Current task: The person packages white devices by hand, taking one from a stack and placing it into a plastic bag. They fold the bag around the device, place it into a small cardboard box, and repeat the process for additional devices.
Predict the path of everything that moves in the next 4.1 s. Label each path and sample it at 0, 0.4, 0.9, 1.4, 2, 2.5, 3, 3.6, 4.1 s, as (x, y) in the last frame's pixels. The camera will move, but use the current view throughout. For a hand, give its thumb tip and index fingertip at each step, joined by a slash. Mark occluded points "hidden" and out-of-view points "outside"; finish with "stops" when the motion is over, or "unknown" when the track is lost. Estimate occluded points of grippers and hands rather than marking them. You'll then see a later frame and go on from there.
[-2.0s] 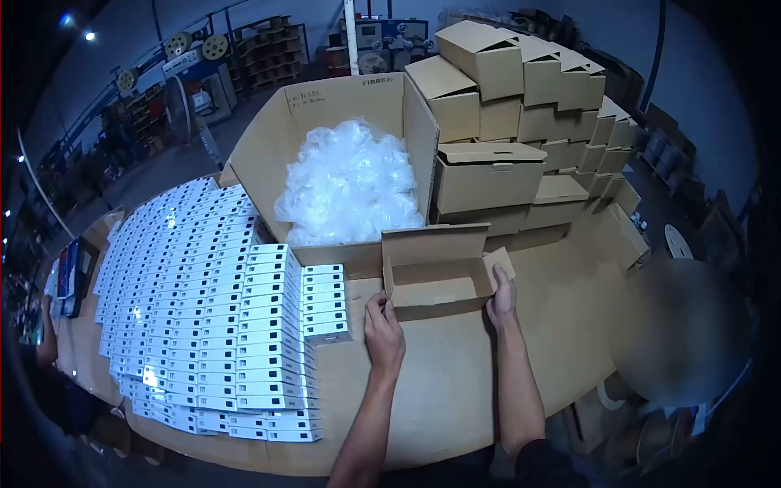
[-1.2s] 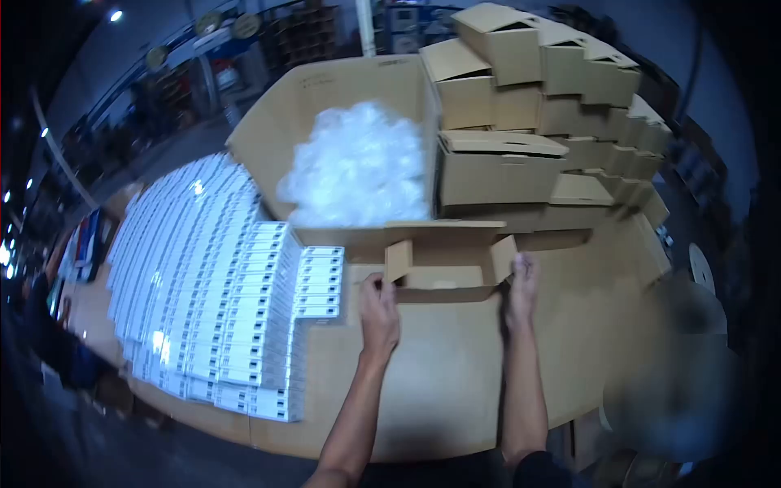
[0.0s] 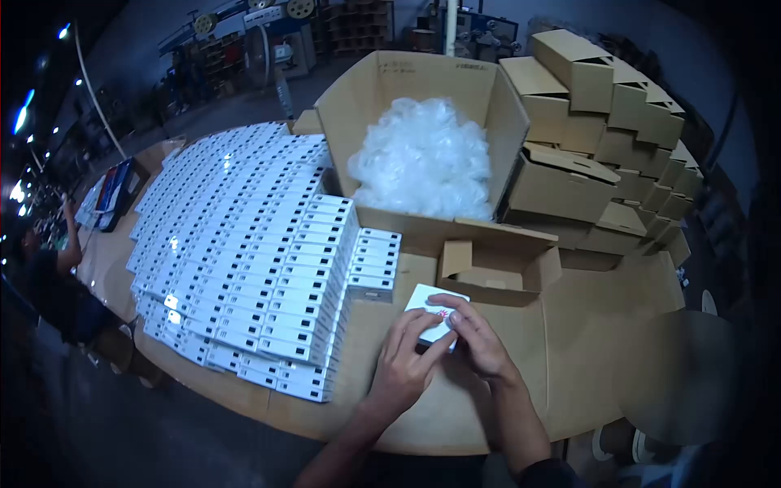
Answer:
white square device: (436, 314) (501, 174) (490, 139) (485, 320) (477, 399) (465, 392) (467, 398) (474, 388) (492, 376)
clear plastic bag: hidden hidden (428, 122) (438, 361) (425, 409) (420, 416) (427, 423) (434, 419) (448, 390)
left hand: (441, 355)/(451, 335) (446, 173)/(446, 158) (422, 108)/(427, 107) (413, 342)/(410, 318) (407, 402)/(409, 399) (396, 412)/(388, 395) (419, 403)/(413, 401) (435, 395)/(425, 394) (443, 421)/(427, 360)
right hand: (450, 316)/(433, 300) (496, 202)/(480, 181) (456, 162)/(479, 120) (487, 342)/(478, 351) (458, 430)/(462, 398) (445, 408)/(449, 403) (449, 414)/(453, 410) (453, 407)/(460, 401) (470, 395)/(475, 389)

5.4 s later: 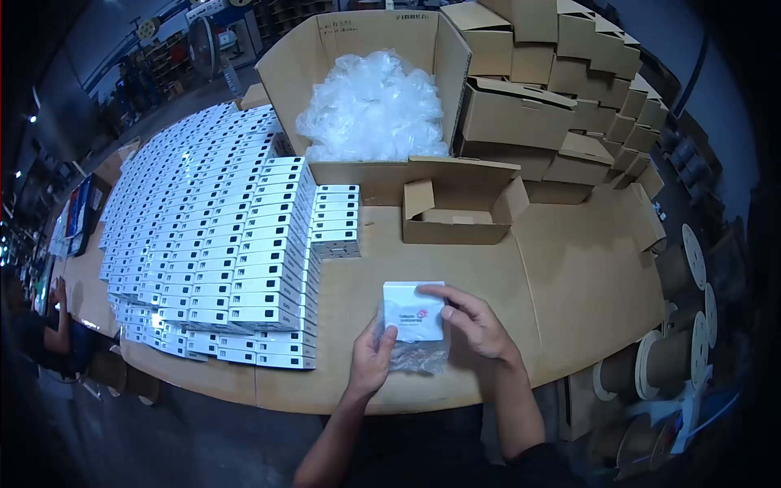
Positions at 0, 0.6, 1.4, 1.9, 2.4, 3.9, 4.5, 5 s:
white square device: (414, 311) (423, 319) (406, 315) (421, 316) (481, 219) (496, 203) stops
clear plastic bag: (415, 342) (423, 314) (406, 312) (418, 314) (477, 216) (495, 201) stops
white square device: hidden hidden hidden hidden hidden (336, 235) (333, 241) (355, 258)
left hand: (392, 326)/(399, 311) (390, 315)/(394, 287) (381, 304)/(391, 305) (387, 299)/(397, 292) (422, 253)/(413, 228) (417, 214)/(404, 203) (350, 268)/(338, 239) (360, 283)/(363, 263)
right hand: (444, 307)/(428, 282) (459, 306)/(452, 302) (451, 302)/(444, 290) (437, 318)/(439, 299) (499, 246)/(503, 239) (495, 229)/(509, 205) (383, 254)/(362, 219) (381, 269)/(371, 241)

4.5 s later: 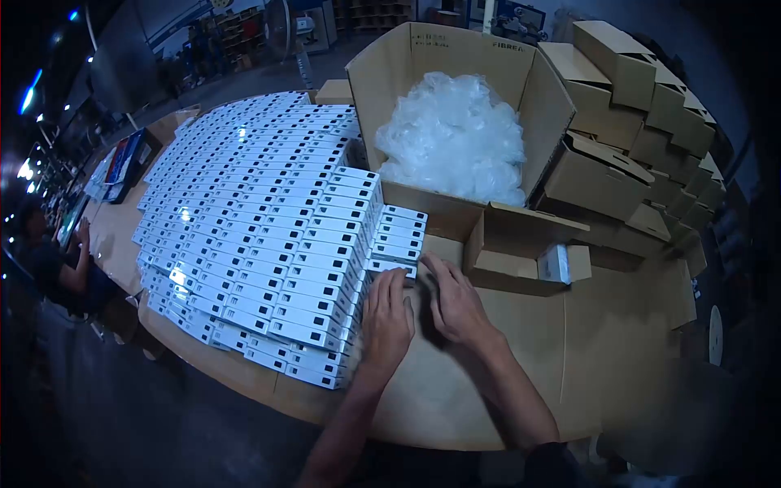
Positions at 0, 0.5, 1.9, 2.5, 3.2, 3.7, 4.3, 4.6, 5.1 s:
white square device: (393, 270) (413, 294) (502, 85) (509, 348) (484, 408) (516, 384) (541, 381) (476, 390) (439, 371)
clear plastic bag: hidden hidden (473, 81) (470, 362) (443, 411) (464, 379) (447, 392) (444, 397) (433, 402)
left hand: (404, 301)/(400, 270) (413, 321)/(422, 303) (460, 36)/(451, 40) (436, 338)/(427, 318) (436, 364)/(433, 366) (433, 389)/(425, 371) (439, 408)/(443, 389) (439, 411)/(440, 387) (417, 387)/(426, 367)
right hand: (441, 295)/(430, 256) (439, 314)/(433, 280) (489, 86)/(488, 98) (490, 374)/(482, 369) (470, 429)/(470, 427) (493, 406)/(484, 405) (543, 402)/(573, 387) (502, 404)/(490, 407) (473, 391)/(455, 366)

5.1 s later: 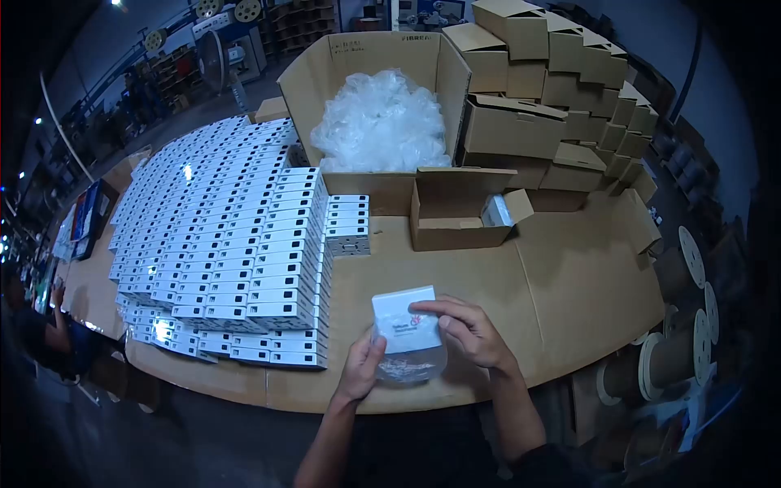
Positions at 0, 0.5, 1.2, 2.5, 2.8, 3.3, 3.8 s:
white square device: (406, 320) (417, 328) (421, 330) (426, 332) (434, 314) (492, 194) (495, 202)
clear plastic bag: (409, 349) (414, 343) (420, 329) (423, 332) (431, 314) (489, 192) (494, 199)
left hand: (391, 341)/(396, 324) (379, 329)/(396, 316) (385, 330)/(383, 309) (411, 337)/(416, 324) (422, 317)/(425, 299) (476, 243)/(468, 214) (453, 269)/(469, 239)
right hand: (439, 322)/(416, 306) (445, 327)/(443, 320) (430, 335)/(433, 317) (441, 340)/(443, 313) (463, 325)/(458, 314) (509, 213)/(510, 206) (500, 211)/(507, 206)

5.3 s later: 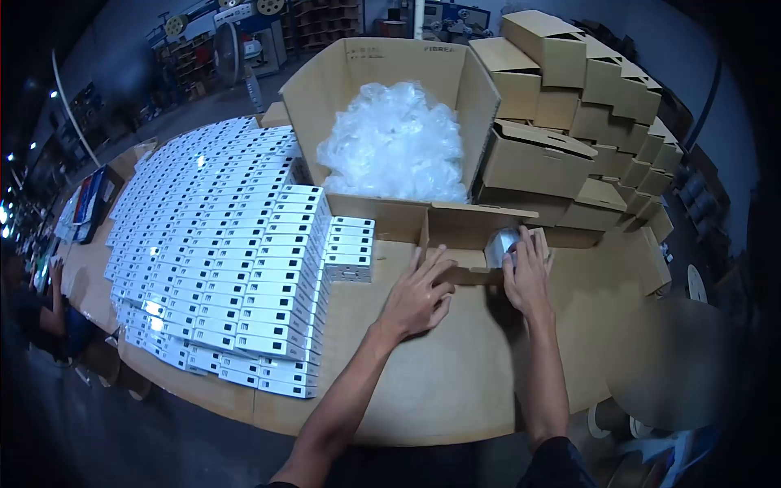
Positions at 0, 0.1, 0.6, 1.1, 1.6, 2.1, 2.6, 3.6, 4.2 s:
white square device: (349, 260) (349, 260) (344, 269) (383, 281) (442, 144) (410, 125) (430, 109) (459, 379) (461, 389)
clear plastic bag: hidden hidden hidden hidden hidden (387, 131) (379, 104) (404, 375) (426, 399)
left hand: (444, 297)/(447, 294) (434, 300)/(440, 295) (357, 297)/(350, 268) (390, 312)/(399, 292) (381, 159)/(371, 155) (381, 122)/(378, 118) (356, 66)/(352, 64) (381, 379)/(390, 376) (417, 391)/(416, 387)
right hand: (508, 259)/(516, 244) (504, 259)/(511, 243) (389, 283)/(374, 251) (403, 273)/(387, 262) (437, 165)/(424, 154) (397, 150)/(405, 134) (409, 123)/(413, 111) (438, 394)/(434, 388) (439, 404)/(442, 399)

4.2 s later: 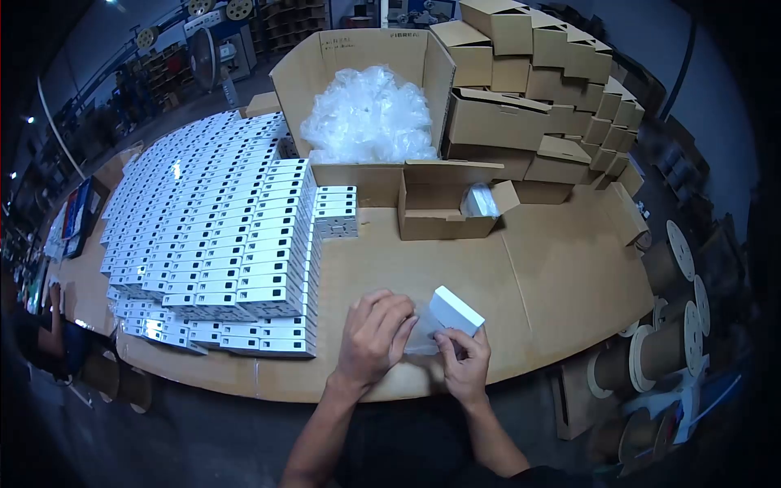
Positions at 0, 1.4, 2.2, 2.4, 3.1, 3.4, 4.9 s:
white square device: (453, 317) (393, 270) (392, 293) (397, 309) (402, 310) (400, 311) (480, 183)
clear plastic bag: (421, 329) (404, 315) (390, 314) (396, 303) (402, 307) (397, 304) (478, 179)
left hand: (411, 319)/(409, 311) (407, 330)/(384, 304) (362, 309)/(376, 305) (360, 305)/(374, 298) (377, 302)/(390, 304) (369, 295)/(386, 300) (411, 261)/(404, 223)
right hand: (435, 338)/(437, 333) (429, 275)/(403, 271) (421, 299)/(422, 294) (431, 294)/(431, 291) (421, 307)/(419, 302) (412, 323)/(407, 304) (492, 202)/(499, 201)

